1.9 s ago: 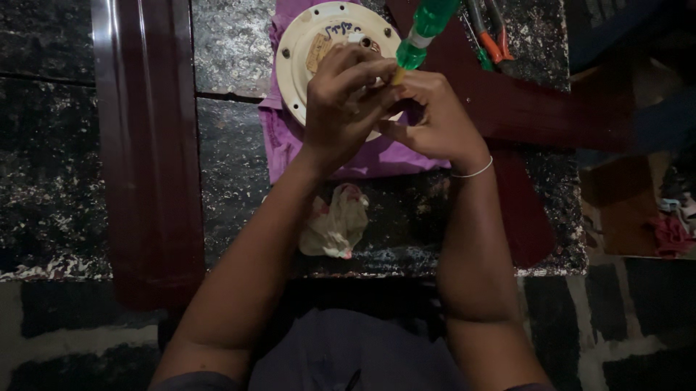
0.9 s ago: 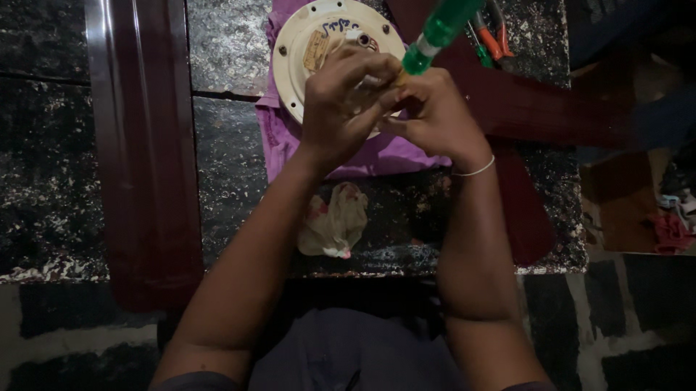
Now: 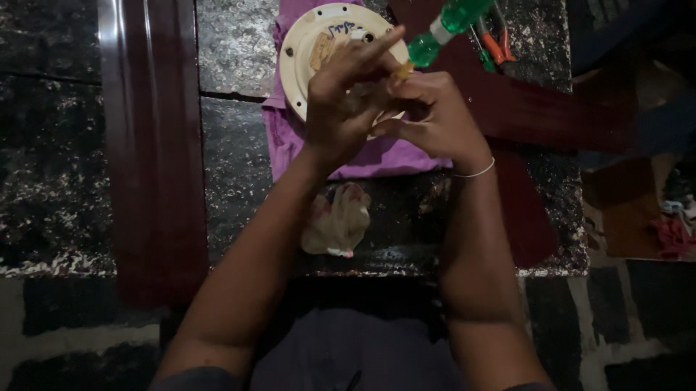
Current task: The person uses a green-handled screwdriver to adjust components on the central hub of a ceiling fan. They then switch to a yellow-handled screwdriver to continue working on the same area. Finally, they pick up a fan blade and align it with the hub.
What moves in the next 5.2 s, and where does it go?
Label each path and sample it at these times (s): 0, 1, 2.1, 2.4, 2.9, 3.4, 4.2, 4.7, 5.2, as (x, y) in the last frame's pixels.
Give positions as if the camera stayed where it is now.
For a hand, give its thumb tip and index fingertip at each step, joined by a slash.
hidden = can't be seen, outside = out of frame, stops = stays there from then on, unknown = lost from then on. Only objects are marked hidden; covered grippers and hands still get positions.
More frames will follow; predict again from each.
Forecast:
green-handled screwdriver with yellow shaft: (424, 49) (468, 45) (473, 44) (451, 52) (442, 60) (436, 52) (410, 53) (423, 47) (422, 74)
small metal screw: hidden (369, 125) (386, 131) (381, 134) (381, 134) (378, 128) (371, 130) stops
left hand: (392, 85)/(397, 31) (272, 32)/outside (220, 12)/outside (207, 13)/outside (202, 17)/outside outside/(268, 5) outside/(274, 2) outside outside
right hand: (374, 131)/(380, 106) (381, 89)/(394, 68) (406, 91)/(427, 64) (392, 98)/(409, 69) (389, 109)/(406, 81) (375, 107)/(390, 82) (374, 102)/(388, 84) (393, 95)/(392, 52) (389, 103)/(395, 69)

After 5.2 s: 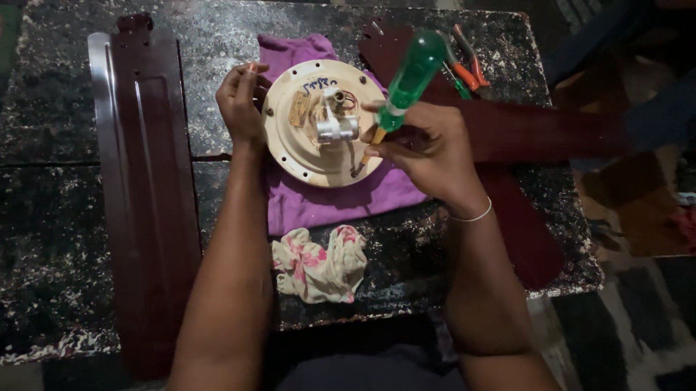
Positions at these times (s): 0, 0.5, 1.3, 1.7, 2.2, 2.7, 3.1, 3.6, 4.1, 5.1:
green-handled screwdriver with yellow shaft: (390, 117) (383, 119) (394, 107) (398, 105) (366, 217) (360, 226) stops
maroon fan blade: (149, 190) (149, 190) (149, 190) (149, 190) (149, 190) (149, 190) (149, 190) (149, 190) (151, 196) (179, 337)
small metal screw: (355, 173) (354, 175) (353, 175) hidden hidden hidden hidden (371, 155) (374, 139) (360, 139)
left hand: (250, 68)/(264, 70) (254, 73)/(264, 74) (258, 74)/(264, 72) (257, 74)/(263, 72) (259, 76)/(265, 74) (259, 75)/(263, 72) (247, 76)/(252, 75) (250, 87)/(246, 80) (217, 159)/(110, 136) (229, 341)/(141, 293)
right hand: (366, 147)/(364, 118) (363, 147)/(367, 117) (370, 135)/(382, 79) (390, 135)/(388, 100) (391, 214)/(370, 209) (365, 209)/(366, 186) (363, 205)/(358, 190) (372, 140)/(370, 137) (378, 127)/(377, 124) (356, 133)/(358, 128)

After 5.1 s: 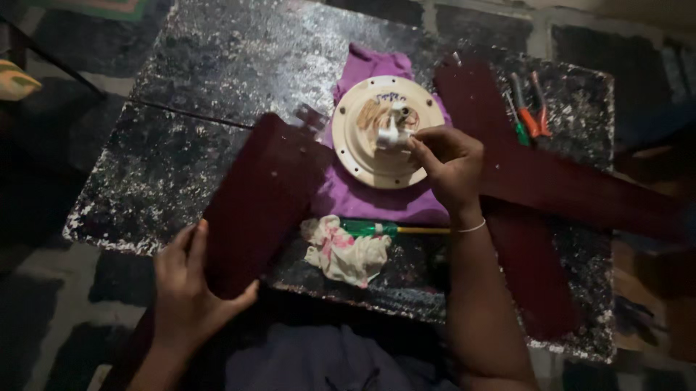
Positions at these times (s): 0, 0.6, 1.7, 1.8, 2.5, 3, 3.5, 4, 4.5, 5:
maroon fan blade: (215, 266) (212, 257) (199, 244) (194, 244) (197, 240) (191, 246) (194, 242) stops
small metal screw: (410, 144) hidden hidden hidden hidden hidden hidden (360, 156) (356, 155) (363, 150)
left hand: (251, 285)/(200, 219) (244, 296)/(226, 230) (310, 231)/(284, 162) (330, 212)/(305, 145) (344, 180)/(335, 148) stops
right hand: (408, 138)/(411, 134) (375, 153)/(376, 149) (356, 168)/(359, 160) (357, 166)/(360, 158) (366, 149)/(371, 147) (388, 144)/(379, 136) (393, 141)/(383, 128) (374, 153)/(366, 145) (375, 156)/(370, 142) (371, 151)/(366, 145)

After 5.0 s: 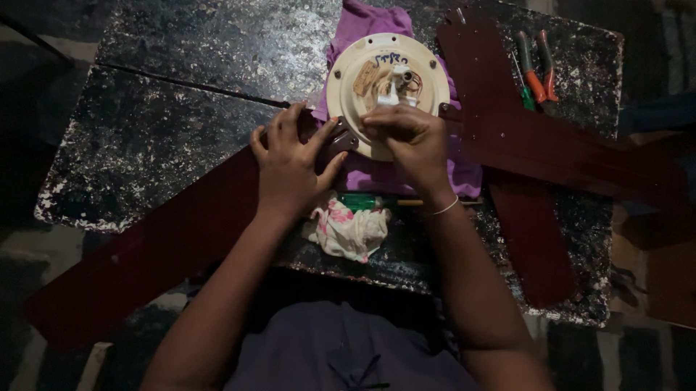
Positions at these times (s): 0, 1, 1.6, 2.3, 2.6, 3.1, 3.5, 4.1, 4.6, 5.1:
small metal screw: (362, 124) (356, 133) (355, 137) (354, 134) (355, 134) (357, 135) (358, 134) (354, 137) hidden hidden
right hand: (372, 125)/(366, 119) (365, 138)/(358, 127) (363, 140)/(357, 131) (356, 141)/(358, 127) (358, 140)/(360, 125) (364, 138)/(360, 126) (367, 135)/(361, 123) (353, 140)/(356, 132) (360, 146)/(353, 133) (359, 144)/(348, 136)

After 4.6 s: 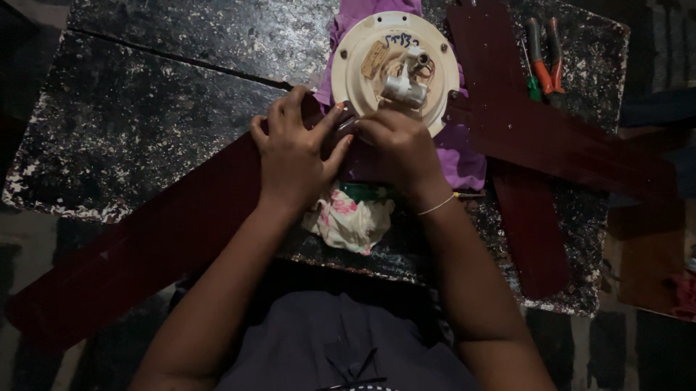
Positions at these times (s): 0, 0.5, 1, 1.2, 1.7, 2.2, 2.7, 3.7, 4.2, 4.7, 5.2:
green-handled screwdriver with yellow shaft: (386, 193) (386, 193) (386, 193) (386, 193) (386, 193) (396, 186) (444, 143) (444, 115) (437, 114) (364, 97) (401, 115)
maroon fan blade: (172, 222) (173, 222) (175, 219) (175, 218) (170, 231) (162, 237) (162, 235) (168, 236) (165, 236) stops
left hand: (345, 142)/(338, 110) (345, 142)/(337, 111) (347, 142)/(339, 108) (347, 140)/(340, 107) (349, 142)/(340, 107) (347, 143)/(337, 110) (347, 143)/(336, 109) (346, 140)/(347, 116) (346, 139)/(349, 117) (347, 143)/(351, 126) (344, 144)/(349, 127)
right hand: (365, 136)/(359, 122) (364, 134)/(354, 125) (368, 138)/(359, 134) (370, 139)/(361, 131) (377, 199)/(373, 168) (391, 176)/(386, 165) (423, 130)/(421, 104) (429, 116)/(466, 69) (425, 112)/(459, 61) (354, 79)/outside (362, 95)/outside

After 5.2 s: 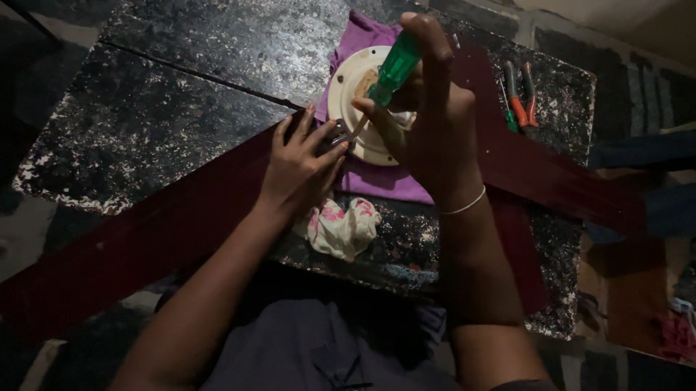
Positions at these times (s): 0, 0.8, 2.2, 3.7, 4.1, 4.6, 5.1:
green-handled screwdriver with yellow shaft: (381, 93) (385, 85) (387, 102) (387, 97) (395, 95) (395, 99) (402, 91)
right hand: (355, 102)/(420, 24) (385, 73)/(415, 29) (379, 79)/(422, 44) (395, 83)/(406, 42) (390, 77)/(419, 37) (392, 76)/(422, 44) (415, 71)/(421, 27)

